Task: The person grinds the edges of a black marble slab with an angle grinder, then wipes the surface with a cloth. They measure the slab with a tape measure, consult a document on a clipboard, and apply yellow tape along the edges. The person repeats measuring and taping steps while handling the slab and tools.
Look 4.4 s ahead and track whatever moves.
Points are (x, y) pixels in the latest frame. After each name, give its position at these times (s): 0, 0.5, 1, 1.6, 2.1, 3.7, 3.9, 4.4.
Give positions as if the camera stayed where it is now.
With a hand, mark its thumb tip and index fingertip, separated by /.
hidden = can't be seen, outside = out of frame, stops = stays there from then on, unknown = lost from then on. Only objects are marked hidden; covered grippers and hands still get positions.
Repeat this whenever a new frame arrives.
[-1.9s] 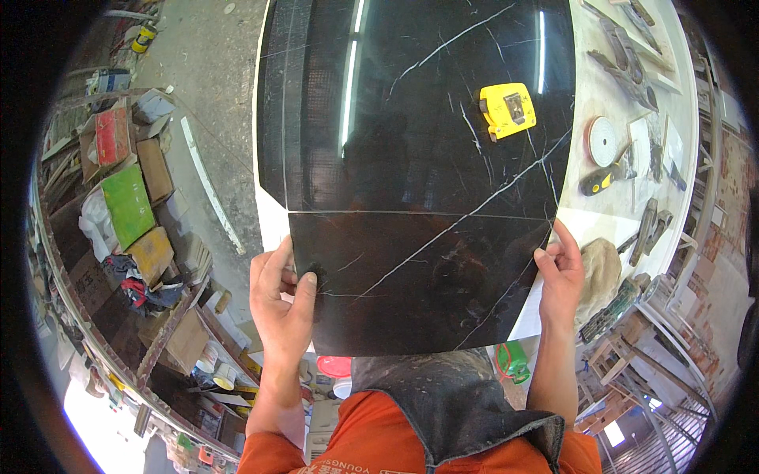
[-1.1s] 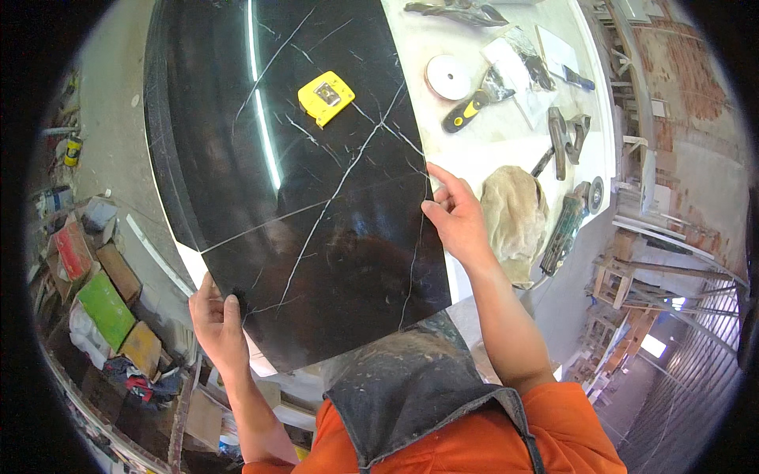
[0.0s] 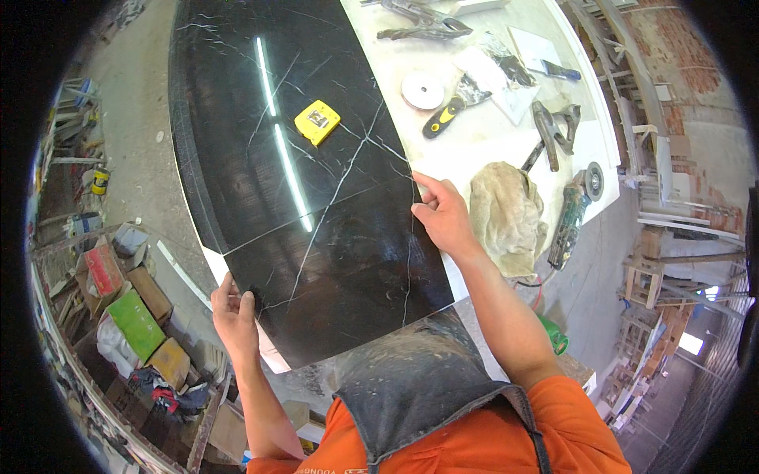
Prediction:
yellow tape measure: (317, 122) (317, 122) (317, 122) (317, 122) (339, 116) outside outside hidden
left hand: (248, 296)/(232, 273) (305, 246)/(267, 208) (456, 287)/(448, 240) (262, 381)/(268, 383) (188, 362)/(199, 360) outside outside unknown
right hand: (417, 208)/(414, 175) (425, 200)/(430, 173) (464, 273)/(467, 249) (374, 296)/(377, 271) (326, 121)/(374, 112) (163, 0)/outside outside unknown

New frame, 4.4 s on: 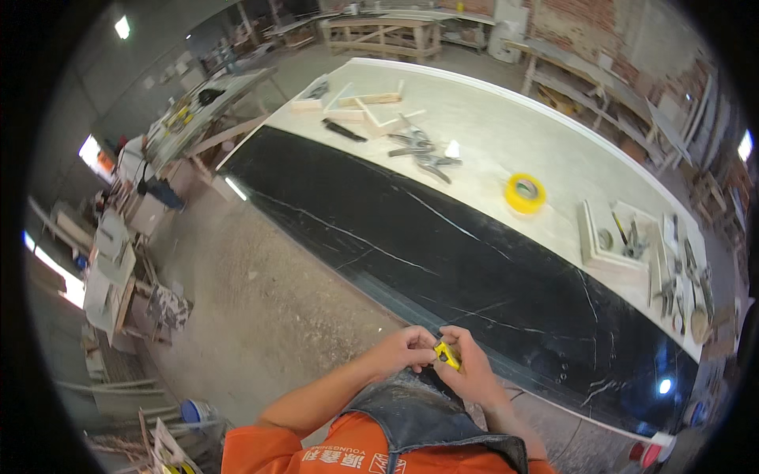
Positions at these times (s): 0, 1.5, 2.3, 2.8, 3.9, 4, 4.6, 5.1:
yellow tape measure: (446, 354) (319, 245) (432, 327) (582, 414) (670, 431) stops
left hand: (435, 352)/(437, 349) (240, 189)/(243, 189) (281, 299)/(280, 305) (339, 341)/(338, 343) (510, 468)/(505, 461) outside (558, 471)/(553, 465) (640, 443)/(647, 431)
right hand: (439, 366)/(449, 331) (381, 281)/(380, 284) (425, 311)/(432, 312) (575, 398)/(576, 395) (664, 428)/(664, 427) stops

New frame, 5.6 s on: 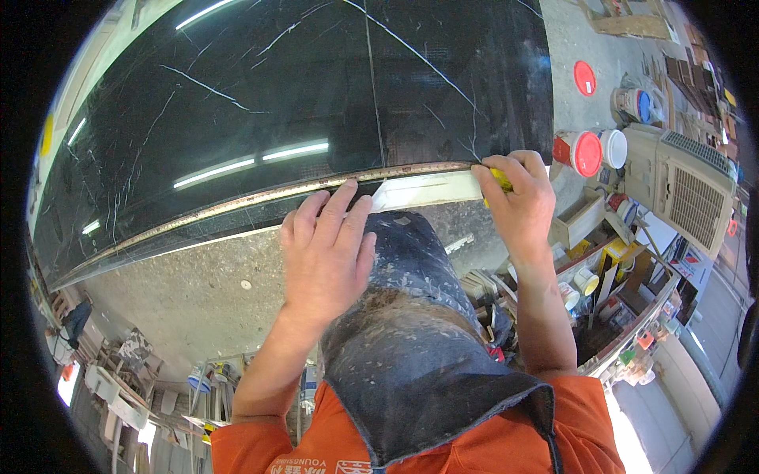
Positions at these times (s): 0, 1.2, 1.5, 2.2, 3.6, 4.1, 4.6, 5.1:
yellow tape measure: (498, 181) (498, 180) (497, 180) (497, 176) (342, 248) (340, 250) (357, 255) (365, 258)
left hand: (366, 241)/(366, 200) (388, 240)/(387, 204) (387, 239)/(387, 204) (370, 242)/(370, 212) (85, 273)/(84, 259) (91, 261)/(91, 247) (99, 253)/(103, 241) (104, 248)/(106, 234)
right hand: (483, 171)/(491, 163) (482, 171)/(492, 163) (482, 172)/(491, 162) (482, 170)/(490, 161) (334, 196)/(335, 198) (339, 198)/(344, 202) (356, 200)/(357, 202) (365, 204)/(365, 206)

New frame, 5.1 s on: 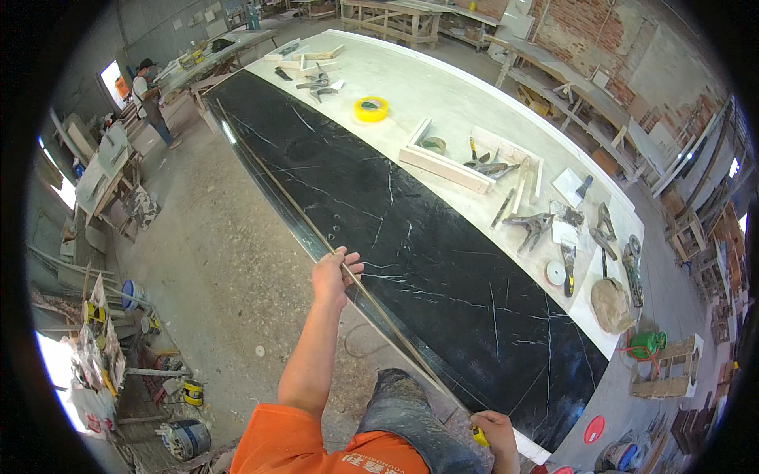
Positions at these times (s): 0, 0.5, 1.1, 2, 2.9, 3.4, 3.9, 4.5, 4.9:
yellow tape measure: (480, 436) (494, 459) outside (643, 334) hidden hidden hidden hidden hidden
left hand: (339, 253)/(344, 249) (382, 274)/(387, 272) (533, 374)/(529, 365) (647, 332)/(640, 332) (612, 247)/(604, 240) (654, 190)/(652, 184) (650, 180)/(647, 171) (654, 177)/(651, 169) (660, 184)/(656, 176)
right hand: (474, 419)/(470, 420) (494, 441)/(489, 445) outside (661, 367)/(661, 356) (674, 243)/(671, 245) (676, 222)/(674, 224) (659, 185)/(657, 186) stops

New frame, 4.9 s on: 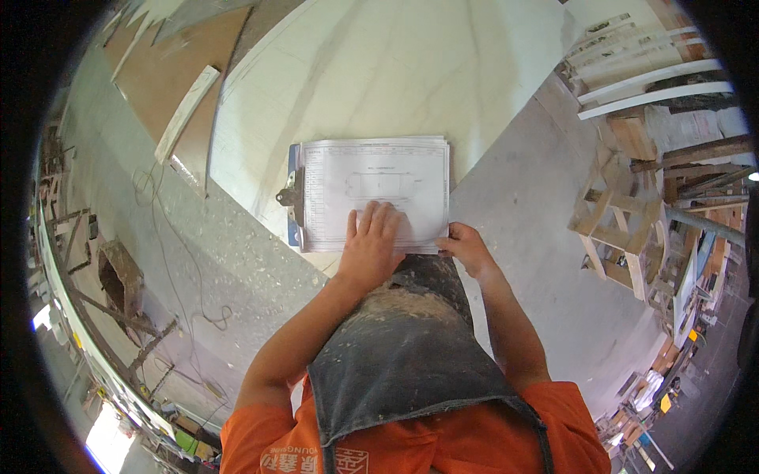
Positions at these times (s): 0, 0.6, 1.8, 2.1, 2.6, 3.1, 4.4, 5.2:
left hand: (399, 255)/(396, 213) (373, 245)/(374, 231) (330, 213)/(328, 209) (356, 225)/(356, 217) (364, 243)/(367, 234) (377, 243)/(382, 230) (248, 196)/(253, 201) (400, 244)/(397, 227)
right hand: (436, 239)/(435, 235) (426, 237)/(429, 236) (434, 240)/(434, 236) (434, 239)/(434, 236) (437, 236)/(435, 232) (438, 238)/(434, 238) (439, 243)/(435, 234) (423, 227)/(431, 234)

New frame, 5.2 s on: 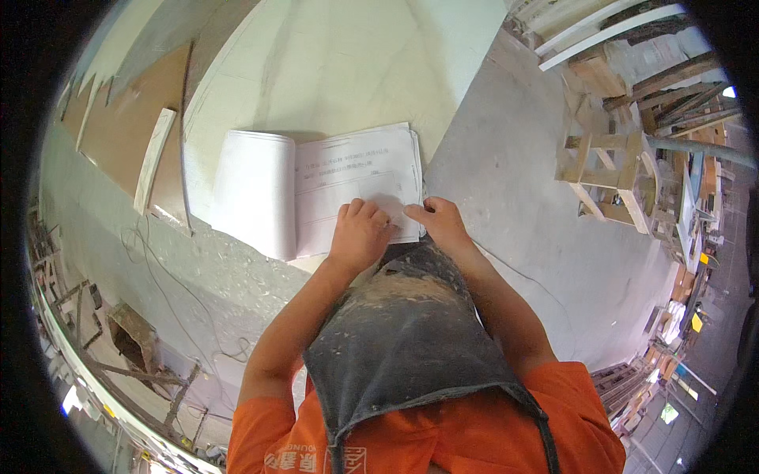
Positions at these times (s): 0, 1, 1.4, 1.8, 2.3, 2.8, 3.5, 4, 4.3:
left hand: (389, 232)/(382, 215) (338, 210)/(332, 206) (219, 231)/(226, 229) (204, 257)/(209, 257) (212, 253)/(217, 257) (224, 258)/(230, 255) (373, 360)/(371, 349) outside outside
right hand: (408, 210)/(419, 215) (414, 213)/(418, 216) (421, 219)/(417, 216) (424, 218)/(420, 216) (423, 219)/(419, 215) (441, 226)/(442, 223) (443, 286)/(437, 271) (310, 433)/(295, 441) (309, 453)/(300, 456)

